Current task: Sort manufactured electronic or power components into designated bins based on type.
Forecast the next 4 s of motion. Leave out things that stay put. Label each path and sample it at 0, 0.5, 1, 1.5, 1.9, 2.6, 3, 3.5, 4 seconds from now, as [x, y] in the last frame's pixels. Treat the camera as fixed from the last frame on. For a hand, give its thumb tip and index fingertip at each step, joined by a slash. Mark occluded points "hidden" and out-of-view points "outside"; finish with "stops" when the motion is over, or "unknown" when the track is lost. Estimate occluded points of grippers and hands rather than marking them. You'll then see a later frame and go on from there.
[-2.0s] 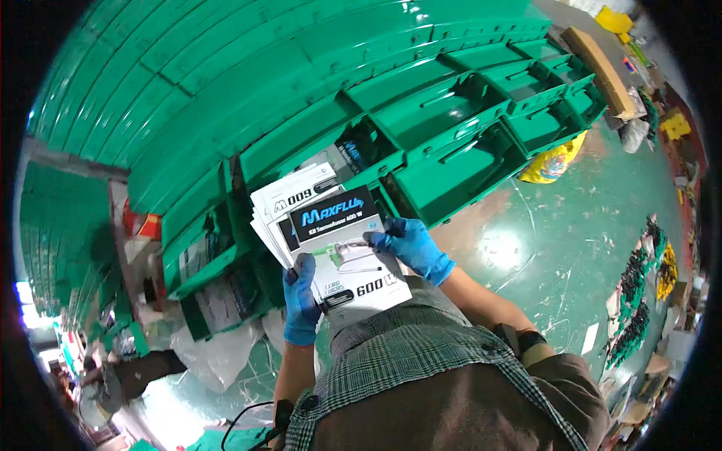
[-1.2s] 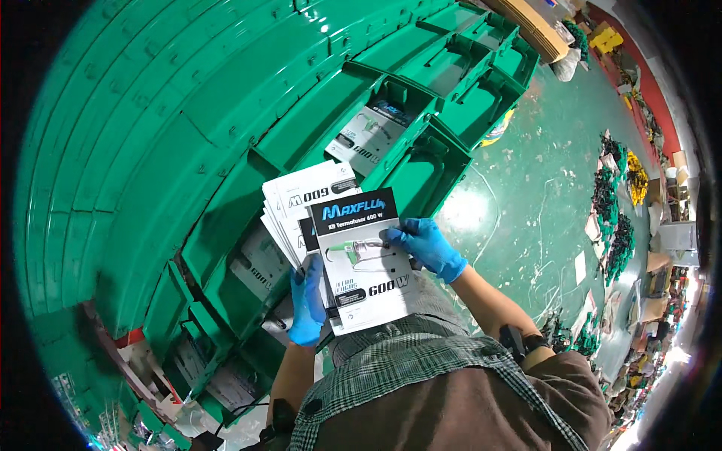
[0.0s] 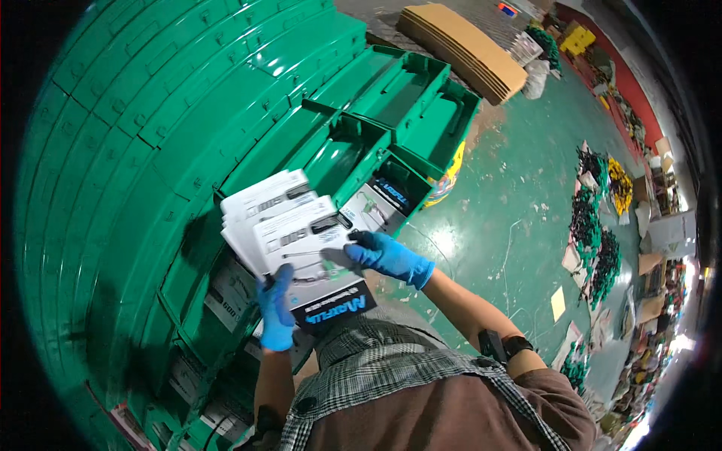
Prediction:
stack of Maxflu leaflets: [276, 231] [240, 250] [329, 194] [392, 178] [396, 208] [371, 351] [364, 425] outside outside
Maxflu 600W leaflet: [314, 265] [321, 178] [320, 175] stops
Maxflu 600W leaflet: hidden [241, 238] [378, 147] [406, 89] stops
Maxflu 600W leaflet: hidden hidden hidden [424, 154] [447, 124] stops
left hand: [289, 270]/[275, 255] [230, 267]/[241, 250] [344, 197]/[345, 191] [422, 178]/[414, 175] [418, 214]/[409, 207] [399, 378]/[386, 369] [389, 435]/[377, 429] outside outside
right hand: [348, 250]/[346, 243] [352, 174]/[341, 191] [402, 134]/[394, 146] [438, 144]/[435, 149] [460, 144]/[456, 164] [339, 358]/[314, 352] outside outside [172, 419]/[165, 414]

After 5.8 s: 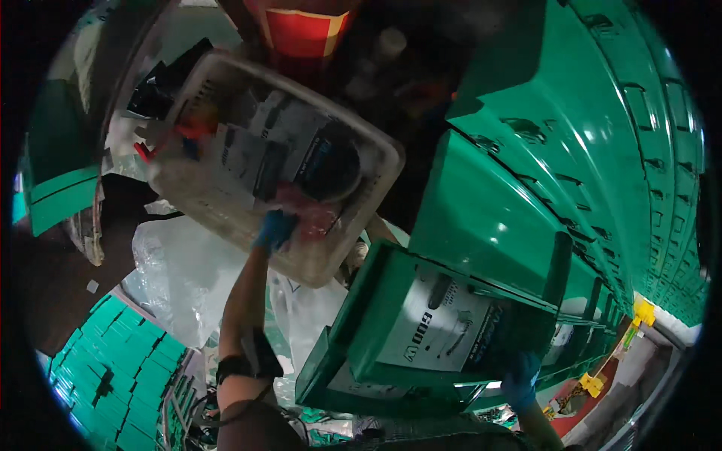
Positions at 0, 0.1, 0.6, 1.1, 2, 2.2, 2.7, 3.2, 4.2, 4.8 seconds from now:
clear plastic bag of red packets: [305, 211] [309, 208] [431, 196] [524, 365] [548, 369] [560, 357] [649, 353] [555, 359] [549, 349] [545, 331]
left hand: [297, 219]/[288, 217] [301, 220]/[294, 221] [328, 360]/[316, 320] [508, 408]/[522, 404] [552, 398]/[567, 397] [549, 400]/[577, 387] [608, 358]/[633, 332] [559, 355]/[570, 341] [538, 317]/[550, 306] [557, 306]/[555, 302]
right hand: [510, 370]/[514, 359] [509, 370]/[514, 359] [531, 379]/[560, 341] [557, 409]/[594, 368] [544, 426]/[581, 406] [542, 420]/[585, 407] unknown

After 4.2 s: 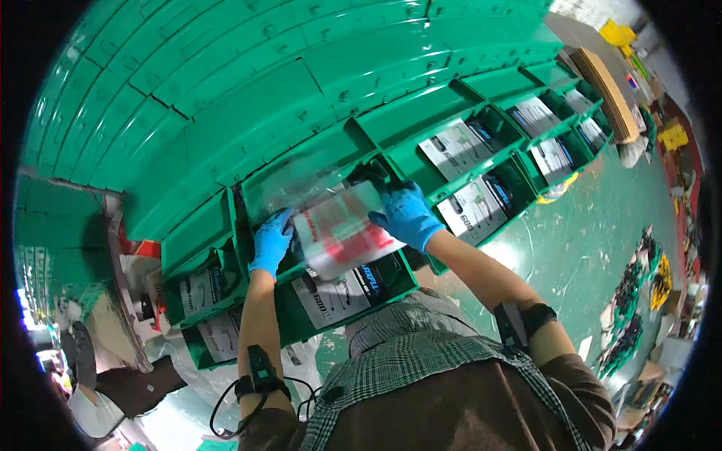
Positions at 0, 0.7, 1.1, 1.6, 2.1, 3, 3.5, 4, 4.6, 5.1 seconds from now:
clear plastic bag of red packets: [338, 225] [318, 222] [322, 213] hidden hidden hidden hidden hidden hidden hidden
left hand: [290, 227]/[291, 210] [278, 209]/[292, 203] [288, 240]/[264, 229] [563, 217]/[566, 201] unknown
right hand: [372, 215]/[385, 196] [381, 239]/[381, 206] [409, 269]/[410, 237] [525, 297]/[539, 277] [576, 333]/[575, 335] [575, 362]/[567, 364] [597, 375]/[591, 377] [591, 393]/[588, 390] [593, 421]/[591, 418] [587, 432]/[585, 430]

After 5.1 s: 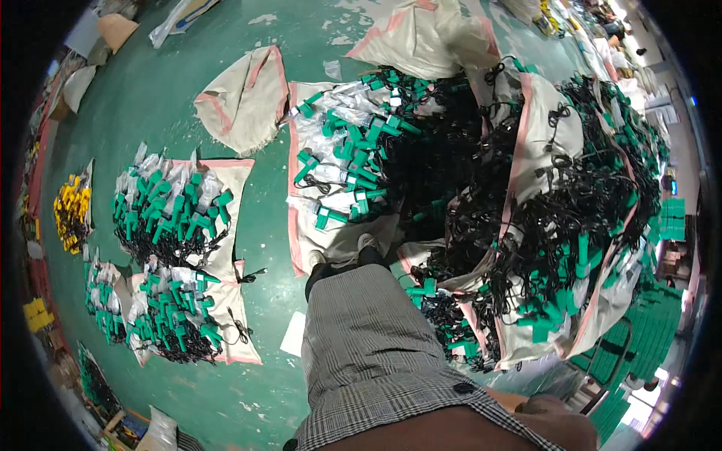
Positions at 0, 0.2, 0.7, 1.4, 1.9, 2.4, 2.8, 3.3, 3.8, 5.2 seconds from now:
large bunch of green corded welding tools: hidden hidden [361, 201] [351, 183] [342, 181] [312, 186] [326, 205] [316, 192] [318, 202] [298, 206]
left hand: [298, 380]/[298, 380] [311, 378]/[311, 379] [305, 230]/[304, 228] [343, 197]/[365, 203] [345, 189]/[355, 189] [324, 190]/[325, 189] [334, 204]/[334, 207] [310, 200]/[325, 195] [316, 206]/[320, 208] [293, 223]/[299, 221]
right hand: [449, 384]/[447, 386] [459, 373]/[457, 374] [387, 206]/[391, 189] [355, 203]/[357, 193] [352, 205]/[353, 202] [386, 127]/[386, 128] [379, 165]/[381, 164] [326, 213]/[320, 197] [355, 167]/[352, 170] [317, 230]/[316, 230]

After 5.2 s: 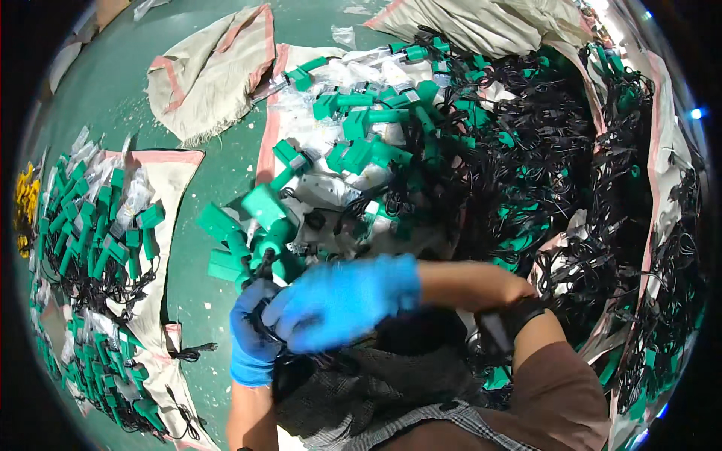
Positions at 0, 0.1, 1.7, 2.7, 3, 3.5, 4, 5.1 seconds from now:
large bunch of green corded welding tools: [257, 246] [243, 263] [260, 290] [235, 316] [232, 315] [210, 298] [211, 296] [191, 331]
left hand: [244, 288]/[259, 282] [208, 312]/[211, 328] [220, 302]/[251, 278] [197, 357]/[202, 349] [213, 361]/[220, 347] [210, 334]/[215, 332] [208, 319]/[220, 309] [133, 443]/[127, 404]
right hand: [306, 320]/[304, 316] [354, 142]/[351, 142] [263, 254]/[258, 247] [273, 215]/[273, 195] [282, 151]/[307, 121] [306, 142]/[306, 122] [272, 130]/[268, 126] [393, 210]/[392, 171]

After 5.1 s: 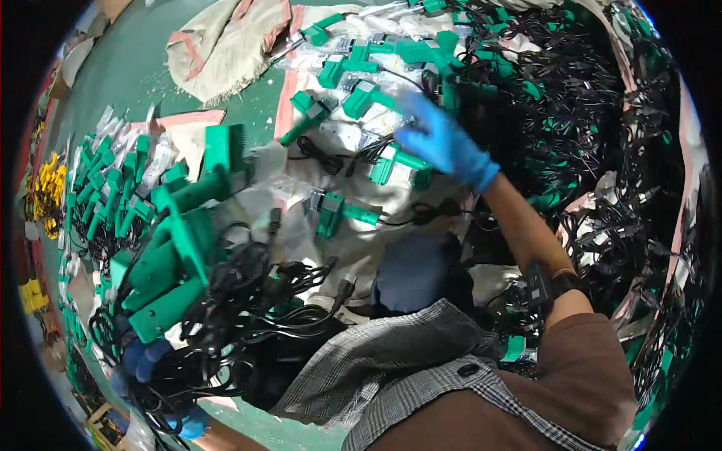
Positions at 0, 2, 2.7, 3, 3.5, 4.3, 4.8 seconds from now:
large bunch of green corded welding tools: [192, 259] [221, 257] [147, 421] [167, 381] hidden outside outside
small bunch of green corded welding tools: [397, 163] [349, 152] [612, 448] hidden outside hidden hidden
left hand: [119, 364]/[123, 328] [191, 290]/[193, 290] [107, 434]/[101, 415] [111, 369]/[107, 371] unknown

